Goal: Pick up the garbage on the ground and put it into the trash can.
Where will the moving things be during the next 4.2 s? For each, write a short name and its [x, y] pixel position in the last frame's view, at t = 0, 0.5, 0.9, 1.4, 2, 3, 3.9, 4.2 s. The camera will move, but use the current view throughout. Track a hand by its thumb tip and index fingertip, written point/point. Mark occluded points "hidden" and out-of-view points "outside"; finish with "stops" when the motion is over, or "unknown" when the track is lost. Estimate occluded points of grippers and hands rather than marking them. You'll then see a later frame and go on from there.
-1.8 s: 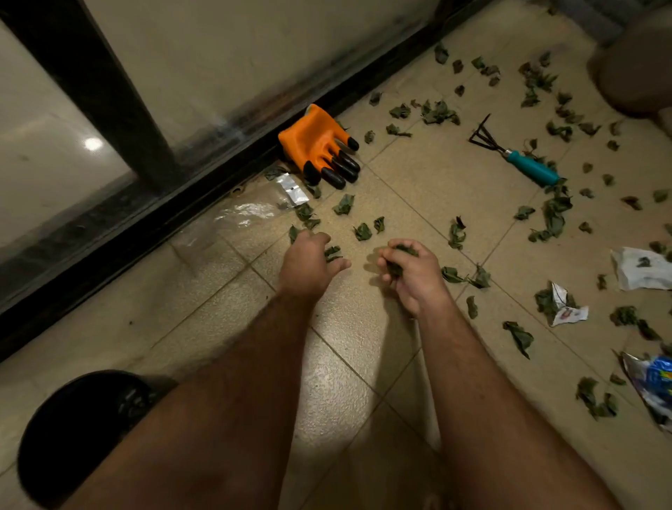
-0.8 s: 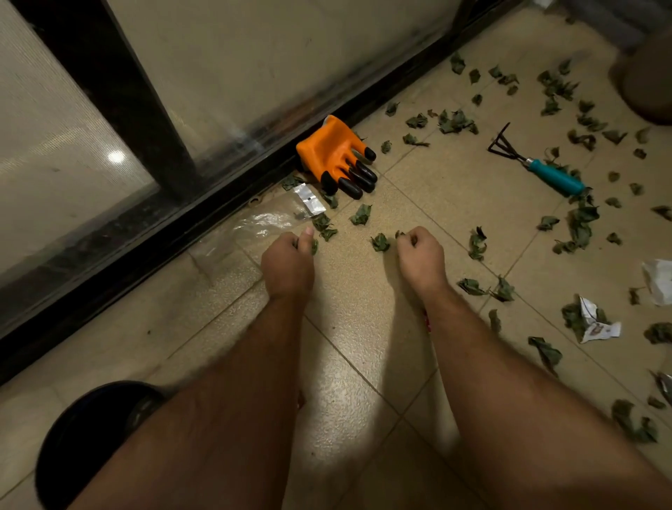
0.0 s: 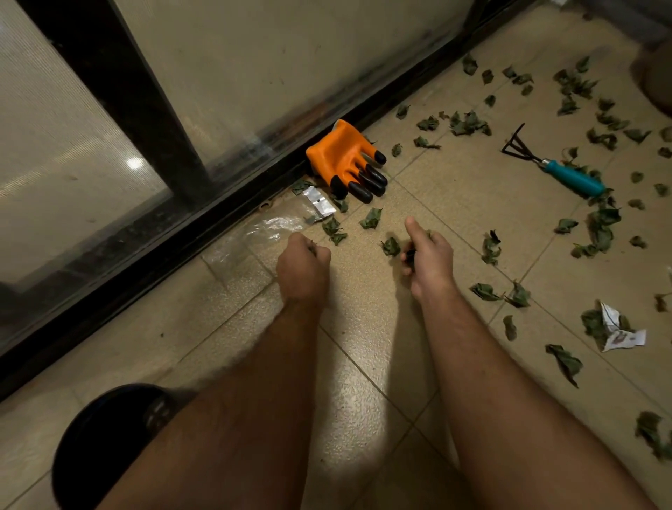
clear plastic bag with silver header: [273, 226] [273, 226] [273, 226] [273, 226] [273, 226] [262, 260] [304, 319] [304, 319]
handful of dry green leaves: [410, 256] [391, 250] [407, 252] [370, 224] [382, 254] [310, 265] [352, 222] [369, 223]
handful of dry green leaves: [313, 250] [323, 239] [331, 230] [329, 228] [326, 226] [215, 198] [306, 228] [330, 235]
left hand: [316, 246]/[314, 249] [339, 239]/[320, 238] [341, 235]/[322, 242] [321, 256]/[320, 258] [336, 235]/[329, 224] [224, 175]/[237, 205] [321, 217]/[313, 193] [335, 237]/[328, 234]
right hand: [408, 223]/[412, 238] [379, 247]/[388, 248] [394, 256]/[394, 256] [361, 228]/[370, 212] [374, 234]/[383, 240] [286, 248]/[287, 253] [341, 221]/[348, 232] [358, 219]/[366, 228]

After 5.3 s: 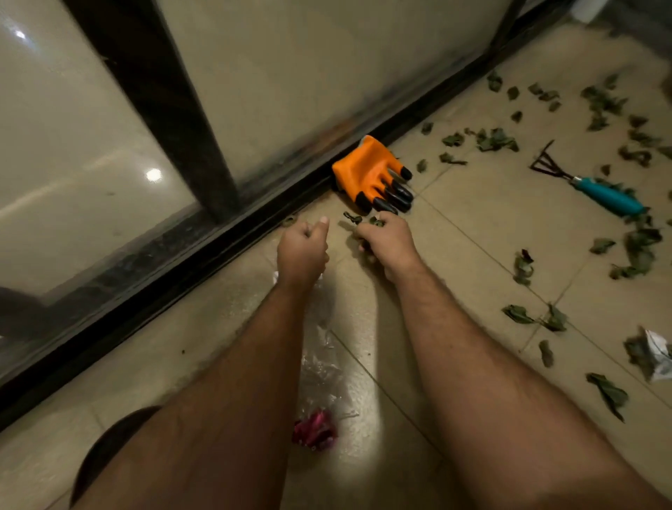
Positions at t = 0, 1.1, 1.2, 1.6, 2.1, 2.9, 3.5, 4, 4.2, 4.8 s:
handful of dry green leaves: [374, 223] [582, 367] [563, 361] [598, 375] [666, 425] outside outside outside outside outside
handful of dry green leaves: hidden hidden hidden [524, 315] hidden hidden outside outside outside [644, 407]
left hand: [323, 218]/[325, 240] [512, 290]/[503, 288] [524, 293]/[515, 281] [531, 324]/[524, 302] [580, 310]/[562, 321] outside outside outside outside [670, 419]/[667, 421]
right hand: [356, 226]/[360, 222] [558, 355]/[567, 358] [542, 352]/[558, 349] [575, 375]/[578, 376] [641, 403]/[649, 406] outside outside outside outside outside

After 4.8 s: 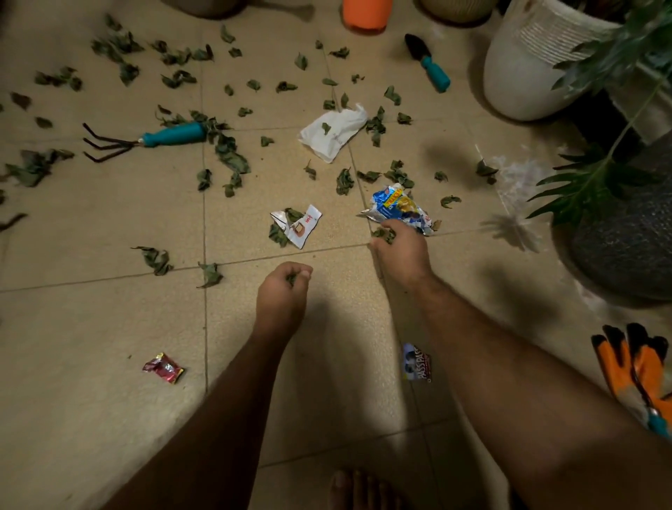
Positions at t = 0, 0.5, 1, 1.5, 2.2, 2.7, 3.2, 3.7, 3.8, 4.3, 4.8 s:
handful of dry green leaves: [385, 233] [345, 248] [259, 256] [166, 267] [221, 262] [174, 295] [85, 337] outside hidden hidden hidden
handful of dry green leaves: [291, 279] [196, 285] [197, 281] [63, 325] [142, 257] [33, 336] outside hidden hidden hidden hidden
left hand: [305, 272]/[311, 271] [205, 271]/[209, 295] [200, 280]/[194, 285] [82, 326]/[70, 335] [161, 250]/[130, 258] [50, 337]/[62, 333] outside unknown
right hand: [375, 239]/[381, 224] [333, 255]/[335, 258] [234, 261]/[245, 265] [139, 277]/[163, 258] [204, 275]/[210, 274] [153, 310]/[152, 311] [49, 323]/[51, 331] outside unknown

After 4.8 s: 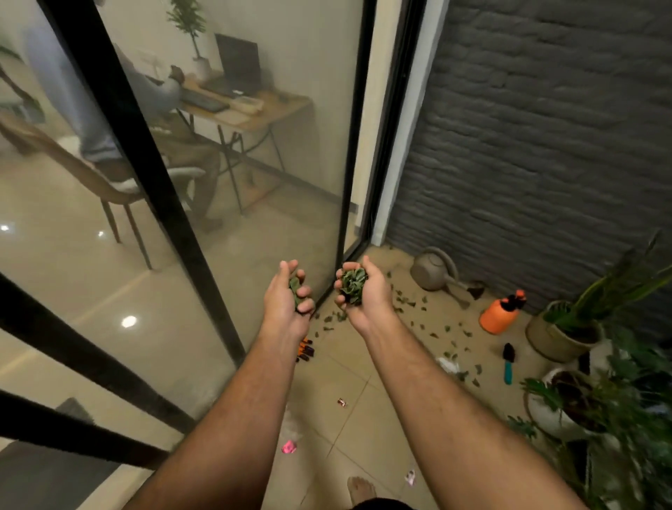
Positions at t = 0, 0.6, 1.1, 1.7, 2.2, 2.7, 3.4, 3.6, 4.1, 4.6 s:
handful of dry green leaves: [353, 284] [260, 298] outside hidden hidden hidden outside outside outside outside
handful of dry green leaves: [296, 290] [208, 340] outside hidden hidden hidden outside outside outside outside
left hand: [287, 264]/[299, 266] [174, 316]/[196, 325] outside unknown
right hand: [361, 259]/[345, 269] [243, 275]/[246, 290] outside unknown

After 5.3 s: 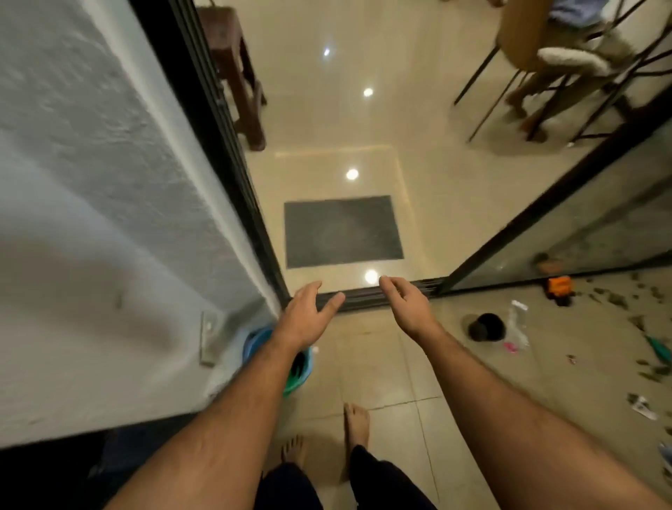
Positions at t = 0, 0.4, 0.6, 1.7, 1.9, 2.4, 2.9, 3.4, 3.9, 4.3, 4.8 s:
blue and yellow foil wrapper: [666, 455] [666, 455] [666, 455] [666, 455] [666, 455] [666, 455] [666, 455] [666, 455] outside outside [624, 451]
small white printed wrapper: [642, 406] [642, 406] [642, 406] [642, 406] [642, 406] [642, 406] [642, 406] [642, 406] [642, 406] [644, 408] [647, 432]
left hand: [341, 294]/[318, 282] [492, 326]/[468, 276] [624, 395]/[564, 316] outside outside outside outside outside outside [656, 410]/[647, 401] [660, 433]/[654, 431]
right hand: [377, 277]/[381, 285] [562, 359]/[566, 359] outside outside outside outside outside outside outside outside [653, 459]/[655, 457]

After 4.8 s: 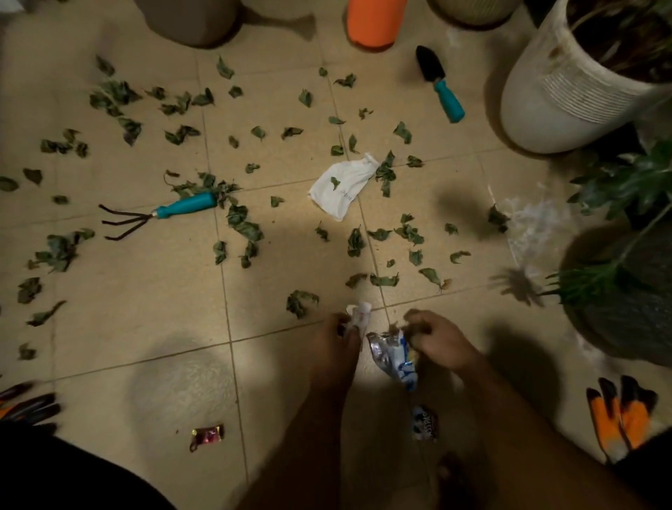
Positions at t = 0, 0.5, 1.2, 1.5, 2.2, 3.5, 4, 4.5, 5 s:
small white printed wrapper: [357, 318] [360, 362] [360, 362] [360, 362] [360, 362] hidden hidden hidden hidden
small bunch of crumpled leaves: [301, 303] [303, 301] [319, 303] [327, 296] [360, 272] [398, 249] [423, 255] [443, 231] [469, 224]
small bunch of crumpled leaves: [384, 280] [385, 280] [432, 265] [412, 259] [480, 286] [475, 251] [478, 256] [514, 226] [533, 236]
left hand: [360, 321]/[356, 324] [315, 306]/[285, 288] [322, 296]/[307, 284] [324, 294]/[318, 293] [361, 274]/[354, 268] [391, 247]/[390, 251] [420, 255]/[407, 250] [441, 228]/[443, 230] [457, 227]/[458, 208]
right hand: [409, 338]/[403, 323] [378, 286]/[387, 269] [423, 266]/[418, 264] [397, 250]/[404, 264] [469, 281]/[472, 277] [467, 244]/[470, 254] [477, 248]/[471, 247] [511, 227]/[514, 229] [518, 232]/[514, 231]

